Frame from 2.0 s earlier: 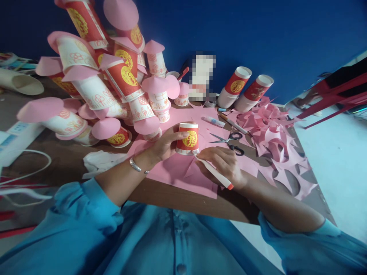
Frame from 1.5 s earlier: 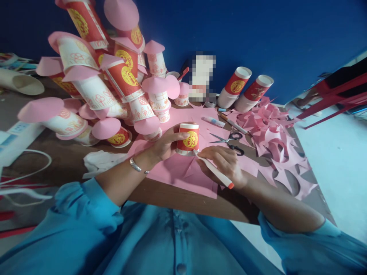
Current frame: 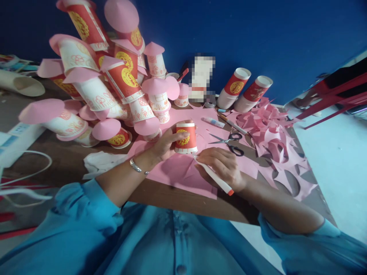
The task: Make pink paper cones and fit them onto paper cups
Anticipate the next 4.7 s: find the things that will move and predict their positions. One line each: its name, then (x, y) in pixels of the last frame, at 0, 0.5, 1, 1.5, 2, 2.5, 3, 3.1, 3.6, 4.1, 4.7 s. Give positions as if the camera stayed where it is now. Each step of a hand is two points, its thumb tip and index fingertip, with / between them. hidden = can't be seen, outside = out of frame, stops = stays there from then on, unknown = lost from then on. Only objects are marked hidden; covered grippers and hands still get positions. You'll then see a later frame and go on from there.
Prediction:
white craft knife with red end: (215, 176) (214, 173) (216, 174) (215, 172) (215, 172) (218, 176) (212, 175) (211, 175) (214, 172) (211, 143) (205, 145)
right hand: (197, 165)/(195, 164) (197, 161)/(197, 160) (199, 162)/(197, 162) (196, 161)/(197, 160) (197, 159)/(197, 161) (199, 163)/(197, 165) (196, 164)/(195, 161) (195, 164)/(194, 161) (197, 163)/(194, 155) (203, 141)/(198, 137) (195, 151)/(195, 141)

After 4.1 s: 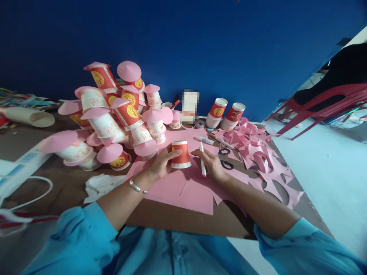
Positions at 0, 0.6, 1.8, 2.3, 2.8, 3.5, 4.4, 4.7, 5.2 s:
white craft knife with red end: (202, 159) (198, 161) (199, 160) (200, 159) (203, 159) (208, 161) (210, 170) stops
right hand: (196, 158)/(191, 155) (190, 168)/(189, 158) (193, 165)/(190, 159) (193, 166)/(189, 156) (196, 159)/(190, 151) (200, 160)/(197, 147) (199, 165)/(197, 162) (200, 164)/(196, 159) (198, 166)/(198, 164)

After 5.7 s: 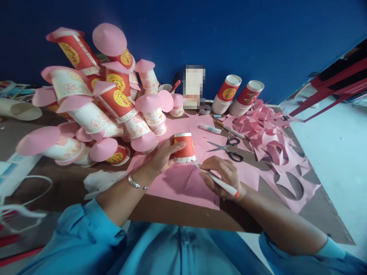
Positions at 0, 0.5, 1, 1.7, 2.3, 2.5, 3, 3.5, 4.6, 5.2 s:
white craft knife with red end: (218, 181) (217, 187) (216, 186) (215, 186) (213, 184) (213, 184) (213, 185) stops
left hand: (186, 142)/(188, 138) (190, 146)/(188, 139) (190, 147)/(188, 141) (190, 148)/(187, 140) (192, 149)/(188, 140) stops
right hand: (203, 172)/(201, 171) (199, 177)/(198, 177) (199, 176)/(198, 175) (199, 175)/(196, 175) (198, 174)/(196, 174) (197, 173)/(196, 175) (197, 174)/(197, 175) (198, 175)/(197, 178) (198, 172)/(196, 175) (199, 174)/(198, 178)

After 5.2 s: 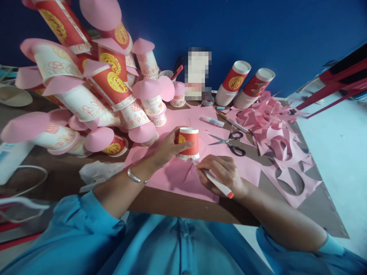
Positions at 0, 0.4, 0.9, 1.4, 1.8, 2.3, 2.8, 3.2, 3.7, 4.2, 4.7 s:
left hand: (194, 143)/(189, 132) (191, 139)/(188, 131) (188, 137)/(189, 129) (188, 139)/(190, 129) (189, 140)/(190, 129) (189, 142)/(190, 129) (184, 137)/(189, 126) stops

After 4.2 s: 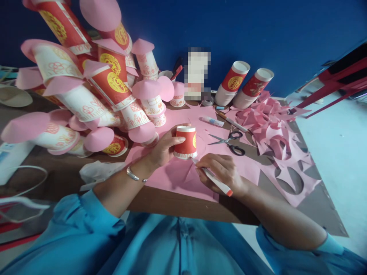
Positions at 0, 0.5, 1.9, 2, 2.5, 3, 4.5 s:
right hand: (200, 167)/(197, 169) (201, 167)/(198, 170) (199, 166)/(197, 168) (199, 166)/(197, 168) (201, 166)/(198, 167) (196, 168)/(195, 160) (198, 168)/(196, 167)

